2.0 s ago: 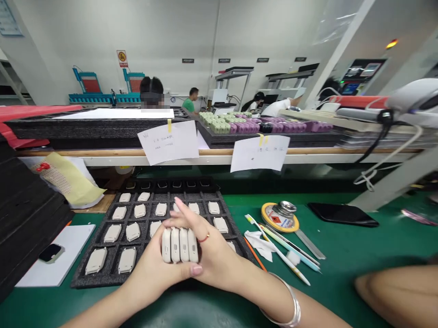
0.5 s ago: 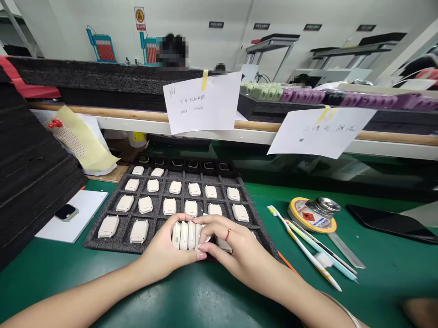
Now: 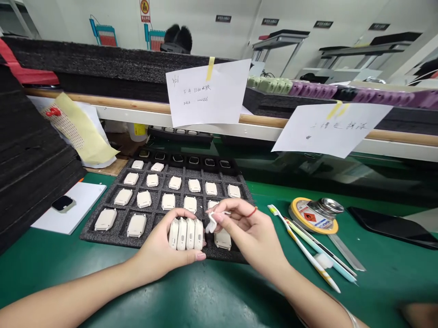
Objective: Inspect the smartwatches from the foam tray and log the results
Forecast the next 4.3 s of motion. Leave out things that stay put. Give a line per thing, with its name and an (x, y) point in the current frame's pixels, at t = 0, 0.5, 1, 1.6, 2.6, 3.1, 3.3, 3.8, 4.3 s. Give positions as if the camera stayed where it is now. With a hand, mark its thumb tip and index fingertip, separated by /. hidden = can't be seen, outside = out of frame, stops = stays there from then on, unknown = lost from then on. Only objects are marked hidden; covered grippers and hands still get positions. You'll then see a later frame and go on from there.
stack of cream smartwatches: (185, 234) (186, 238) (186, 238) (188, 252) (187, 257) (188, 252) (185, 254) (179, 248) (170, 243)
white wiping cloth: (212, 221) (204, 230) (212, 225) (266, 226) (284, 249) stops
left hand: (204, 254)/(191, 220) (205, 260)/(192, 223) (206, 260)/(192, 223) (199, 264)/(199, 233) (192, 287)/(192, 230) (207, 287)/(192, 217) (209, 289)/(198, 234) (203, 271)/(192, 232) (188, 258)/(191, 227)
right hand: (212, 214)/(214, 217) (202, 227)/(203, 230) (209, 215)/(218, 221) (262, 219)/(260, 222) (165, 287)/(176, 201) (170, 280)/(188, 197) (170, 284)/(184, 200) (170, 304)/(175, 209) (185, 287)/(189, 249)

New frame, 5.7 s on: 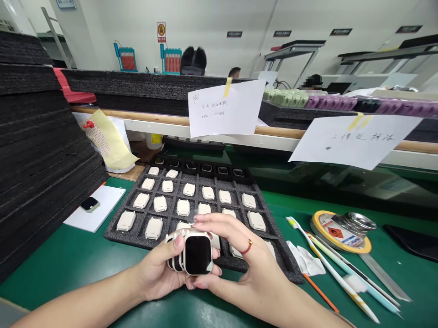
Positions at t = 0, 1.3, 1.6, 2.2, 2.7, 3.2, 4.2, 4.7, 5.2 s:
stack of cream smartwatches: (177, 255) (182, 250) (179, 250) (182, 251) (185, 242) (181, 249) (175, 255) stops
cream smartwatch: (198, 254) (200, 252) (199, 245) (204, 244) (222, 223) stops
left hand: (183, 233)/(209, 247) (196, 236)/(205, 238) (187, 226)/(207, 237) (194, 230)/(206, 235) (192, 229)/(203, 229) (190, 220)/(200, 243) (189, 222)/(208, 240) (188, 222)/(205, 241) (188, 224)/(203, 242)
right hand: (196, 276)/(197, 228) (194, 272)/(191, 227) (201, 265)/(199, 225) (209, 250)/(202, 221) (225, 229)/(219, 215) (198, 264)/(201, 262) (229, 230)/(226, 228) (218, 276)/(192, 272) (208, 273)/(191, 271)

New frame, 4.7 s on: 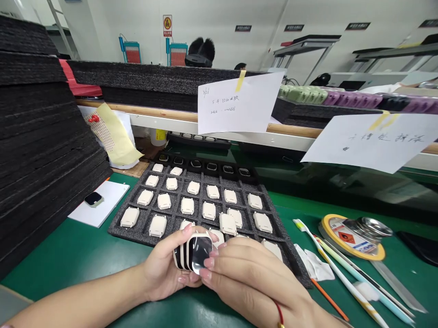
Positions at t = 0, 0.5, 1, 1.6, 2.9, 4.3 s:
left hand: (194, 222)/(211, 241) (195, 223)/(210, 242) (197, 225)/(203, 243) (197, 228)/(208, 244) (203, 231)/(207, 239) (198, 219)/(209, 250)
right hand: (228, 280)/(200, 275) (216, 276)/(198, 273) (201, 273)/(204, 230) (206, 266)/(199, 230) (210, 261)/(204, 229) (209, 259)/(211, 264)

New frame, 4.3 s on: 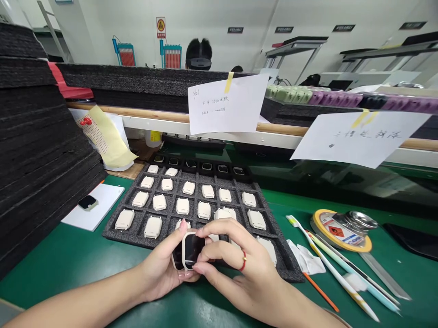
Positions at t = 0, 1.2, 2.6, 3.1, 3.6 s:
cream smartwatch: (193, 251) (193, 255) (195, 248) (208, 223) (218, 204)
right hand: (202, 258)/(203, 263) (230, 298)/(192, 282) (201, 263)/(189, 229) (194, 255)/(190, 227) (214, 223)/(214, 194)

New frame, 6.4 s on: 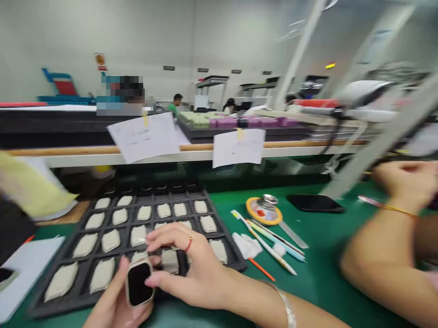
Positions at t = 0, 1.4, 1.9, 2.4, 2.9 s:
stack of cream smartwatches: (140, 282) (136, 286) (130, 288) (136, 298) (134, 291)
left hand: (130, 260)/(147, 269) (126, 255)/(146, 279) (123, 258)/(150, 275) (132, 267)/(148, 285) (125, 255)/(151, 282)
right hand: (143, 288)/(149, 253) (159, 268)/(147, 275) (150, 303)/(123, 313) (131, 322)/(125, 270) (139, 310)/(127, 268)

